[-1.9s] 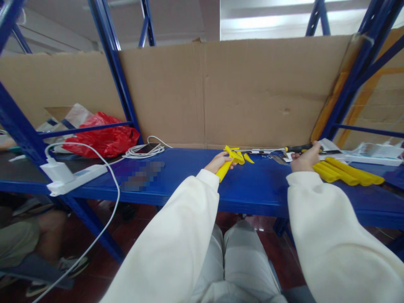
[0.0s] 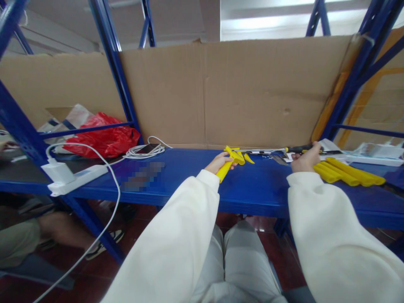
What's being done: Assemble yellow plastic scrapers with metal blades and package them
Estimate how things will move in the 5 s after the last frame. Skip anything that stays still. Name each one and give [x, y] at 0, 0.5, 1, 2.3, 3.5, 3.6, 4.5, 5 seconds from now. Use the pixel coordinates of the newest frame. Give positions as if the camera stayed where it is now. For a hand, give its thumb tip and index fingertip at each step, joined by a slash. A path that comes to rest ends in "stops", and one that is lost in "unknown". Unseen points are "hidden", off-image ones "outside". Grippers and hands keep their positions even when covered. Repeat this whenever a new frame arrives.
black and yellow screwdriver: [287, 150] [286, 147] [277, 145] [269, 147] stops
left hand: [232, 160]/[232, 151] [231, 159]/[229, 149] [227, 160]/[223, 151] [221, 161]/[219, 151] stops
right hand: [313, 143]/[311, 146] [311, 141]/[309, 144] [304, 137]/[302, 140] [293, 133]/[294, 144] [291, 131]/[292, 146] [290, 133]/[292, 147] [292, 133]/[295, 149] [299, 130]/[296, 147]

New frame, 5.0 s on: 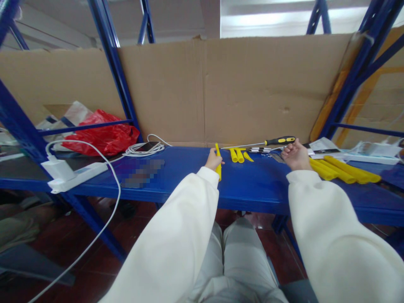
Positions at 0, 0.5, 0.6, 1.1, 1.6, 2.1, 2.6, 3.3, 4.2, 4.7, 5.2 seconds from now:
right hand: [298, 128]/[295, 145] [293, 132]/[295, 147] [294, 132]/[295, 146] [289, 137]/[294, 146] [290, 133]/[292, 145] stops

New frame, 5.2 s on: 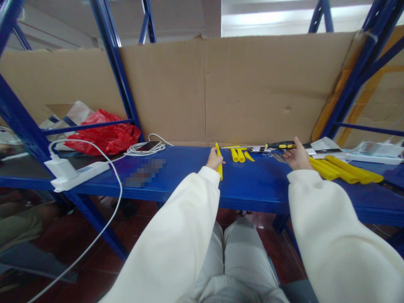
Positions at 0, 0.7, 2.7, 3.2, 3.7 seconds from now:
black and yellow screwdriver: [269, 146] [269, 145] [262, 156] [258, 163] [258, 163]
right hand: [292, 132]/[296, 146] [291, 131]/[294, 146] [284, 146]/[279, 152] [274, 156]/[277, 161] [279, 155]/[281, 158]

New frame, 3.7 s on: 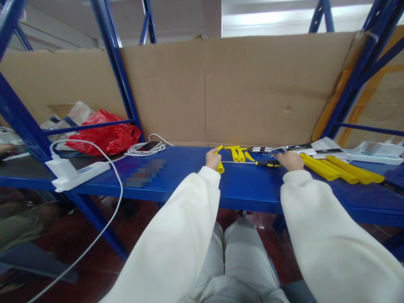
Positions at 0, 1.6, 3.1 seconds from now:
yellow plastic scraper: [218, 160] [227, 162] [223, 161]

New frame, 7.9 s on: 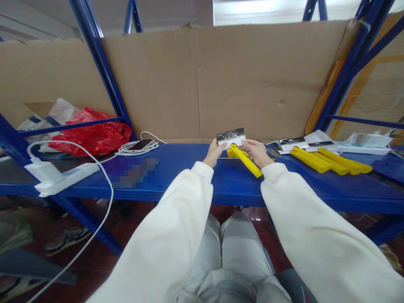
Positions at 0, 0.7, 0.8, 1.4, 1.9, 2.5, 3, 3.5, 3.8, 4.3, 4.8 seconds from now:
yellow plastic scraper: [244, 159] [241, 158] [240, 158] [239, 164] [240, 163] [242, 158] [237, 159] [235, 158] [233, 157] [227, 155] [231, 155]
black and white packaging card sleeve: [231, 139] [224, 141] [222, 144] [221, 147] [225, 145] [235, 140] [233, 138] [233, 136] [232, 136] [230, 134] [236, 132]
left hand: [227, 140]/[225, 137] [221, 146]/[219, 140] [219, 146]/[217, 139] [216, 145]/[212, 136] [218, 141]/[204, 135] [237, 147]/[236, 140] [233, 145]/[230, 138] [237, 148]/[224, 134] [235, 146]/[222, 135] [229, 145]/[222, 134] [242, 151]/[225, 132]
right hand: [237, 140]/[241, 141] [232, 147]/[238, 143] [231, 149]/[237, 144] [228, 156]/[228, 154] [229, 153]/[228, 150] [234, 146]/[236, 144] [230, 150]/[236, 144] [230, 151]/[233, 142] [230, 150]/[230, 139] [230, 150]/[227, 138] [234, 143]/[236, 138]

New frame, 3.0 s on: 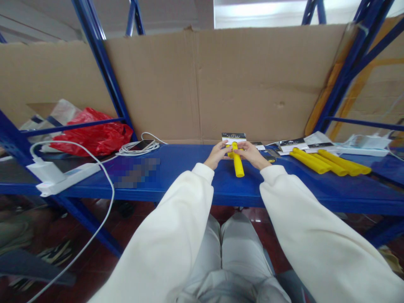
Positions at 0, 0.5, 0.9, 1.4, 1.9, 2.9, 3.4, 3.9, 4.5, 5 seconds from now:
yellow plastic scraper: [237, 160] [235, 159] [233, 158] [227, 156] [231, 156] [336, 141] [322, 145] [321, 154] stops
black and white packaging card sleeve: [234, 139] [233, 137] [233, 137] [231, 135] [236, 133] [306, 130] [313, 135] [308, 143] stops
left hand: [234, 146]/[230, 139] [237, 149]/[224, 135] [235, 147]/[222, 136] [229, 146]/[222, 134] [242, 152]/[225, 133] [239, 157]/[241, 149] [237, 158]/[241, 150] [232, 157]/[237, 154] [228, 164]/[230, 156] [224, 158]/[224, 152]
right hand: [230, 151]/[236, 145] [230, 152]/[233, 143] [230, 151]/[230, 140] [230, 151]/[227, 139] [234, 144]/[236, 139] [319, 119]/[314, 120] [311, 144]/[307, 147] [307, 134]/[303, 135] [256, 146]/[250, 144] [254, 151]/[249, 150]

